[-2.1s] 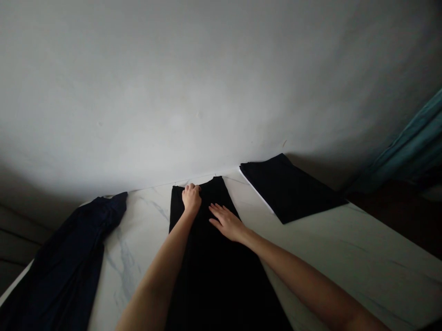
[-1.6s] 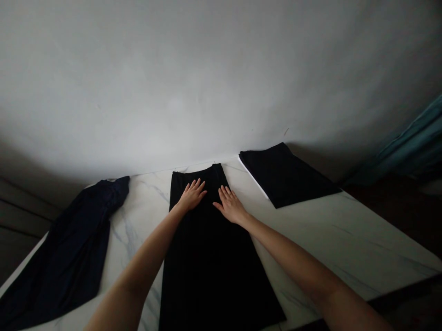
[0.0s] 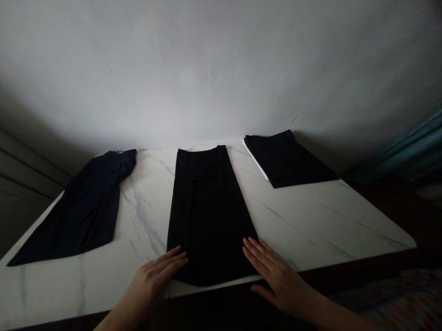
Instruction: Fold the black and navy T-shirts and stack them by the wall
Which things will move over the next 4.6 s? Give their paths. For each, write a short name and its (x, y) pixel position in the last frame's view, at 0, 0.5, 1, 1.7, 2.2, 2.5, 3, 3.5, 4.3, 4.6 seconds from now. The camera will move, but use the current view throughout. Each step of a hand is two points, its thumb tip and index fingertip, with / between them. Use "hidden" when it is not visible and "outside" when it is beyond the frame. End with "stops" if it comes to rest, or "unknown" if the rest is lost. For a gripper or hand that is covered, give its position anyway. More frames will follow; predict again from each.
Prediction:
black T-shirt: (209, 204) (209, 202) (205, 188) (203, 174) (204, 172) (203, 171) (202, 172) (203, 170) (203, 166) (203, 166)
left hand: (171, 270)/(189, 258) (177, 255)/(189, 246) (169, 216)/(178, 214) (185, 146)/(184, 149) (177, 152)/(176, 154) (177, 153)/(175, 154) (177, 147)/(174, 149) (183, 149)/(180, 144) (190, 179)/(193, 169) (189, 183)/(191, 172)
right hand: (252, 282)/(243, 250) (262, 260)/(241, 249) (248, 200)/(244, 199) (218, 145)/(218, 147) (224, 149)/(224, 151) (226, 150)/(227, 152) (223, 143)/(225, 145) (220, 144)/(220, 143) (219, 174)/(220, 164) (218, 177)/(220, 167)

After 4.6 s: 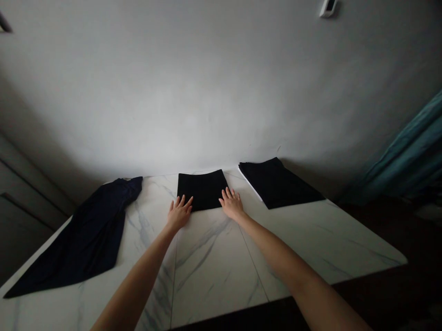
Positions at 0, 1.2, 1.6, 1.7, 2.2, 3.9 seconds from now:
black T-shirt: (204, 190) (203, 192) (201, 195) (200, 195) (210, 188) (275, 186)
right hand: (218, 200)/(219, 191) (223, 185)/(226, 185) (217, 175)/(221, 176) (215, 175)/(218, 175) (227, 166)/(226, 168) (280, 165)/(282, 169)

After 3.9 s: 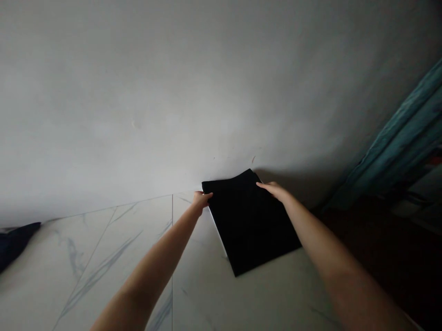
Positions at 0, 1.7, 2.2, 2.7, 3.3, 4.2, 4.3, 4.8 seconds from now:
black T-shirt: (250, 219) (237, 243) stops
navy T-shirt: (12, 245) (12, 245) outside outside outside outside outside outside

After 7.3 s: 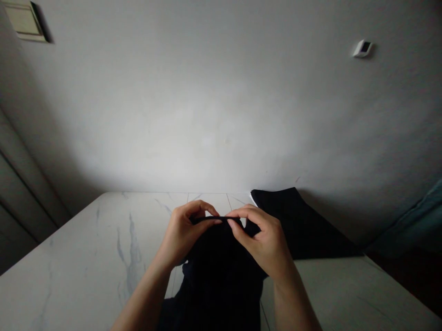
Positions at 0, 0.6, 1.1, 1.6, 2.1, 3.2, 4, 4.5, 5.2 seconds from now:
navy T-shirt: (220, 285) (222, 296) (217, 270) (213, 287) (201, 286) (211, 288) (211, 290) (213, 294) (213, 288)
left hand: (219, 219)/(215, 218) (215, 227)/(231, 213) (164, 193)/(167, 186) (223, 220)/(222, 207) (208, 209)/(204, 212) (221, 218)/(221, 218) (220, 216)/(218, 213) (214, 212)/(213, 210) (214, 215)/(209, 217)
right hand: (233, 219)/(227, 220) (223, 221)/(220, 219) (258, 209)/(256, 202) (230, 215)/(230, 210) (235, 219)/(231, 216) (236, 214)/(235, 217) (231, 214)/(228, 218) (210, 225)/(206, 220) (234, 214)/(228, 213)

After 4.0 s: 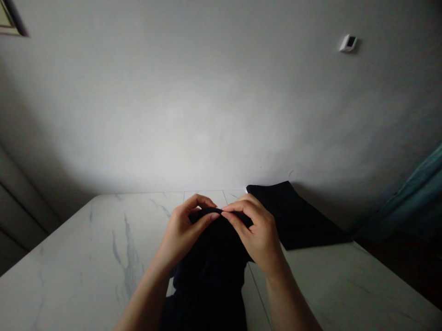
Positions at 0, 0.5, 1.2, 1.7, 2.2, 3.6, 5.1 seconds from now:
navy T-shirt: (209, 285) (212, 288) (212, 282) (213, 287) (214, 285) (188, 227) (202, 202)
left hand: (216, 212)/(214, 209) (210, 208)/(209, 206) (210, 211)/(205, 214) (215, 217)/(216, 220) (216, 221)/(220, 220) (98, 78)/(107, 87) (115, 90)/(120, 95)
right hand: (227, 210)/(224, 214) (207, 222)/(202, 217) (230, 209)/(224, 209) (223, 219)/(222, 221) (225, 219)/(221, 222) (269, 111)/(274, 115) (277, 106)/(270, 109)

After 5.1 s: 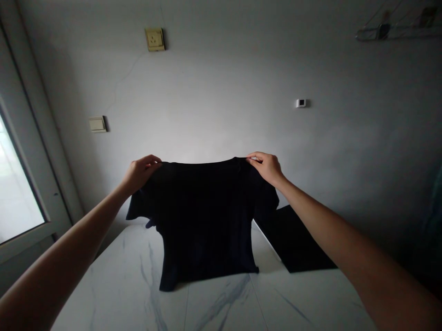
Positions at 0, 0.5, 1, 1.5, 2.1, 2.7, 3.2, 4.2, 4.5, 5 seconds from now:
navy T-shirt: (206, 222) (205, 230) (192, 224) (204, 262) (212, 273) (212, 276) (213, 283) (216, 286) stops
left hand: (160, 165)/(161, 164) (161, 169)/(161, 171) (125, 139)/(128, 140) (175, 194)/(174, 196) (188, 221)/(188, 222) (195, 221)/(197, 218) (235, 227)/(234, 221) (235, 229)/(235, 223) (206, 227)/(202, 221) (191, 232)/(191, 225)
right hand: (247, 159)/(245, 158) (247, 164)/(245, 165) (281, 140)/(276, 141) (240, 194)/(239, 194) (230, 217)/(229, 218) (238, 221)/(242, 224) (243, 222)/(244, 223) (236, 228)/(237, 222) (222, 229)/(226, 223) (197, 250)/(200, 238)

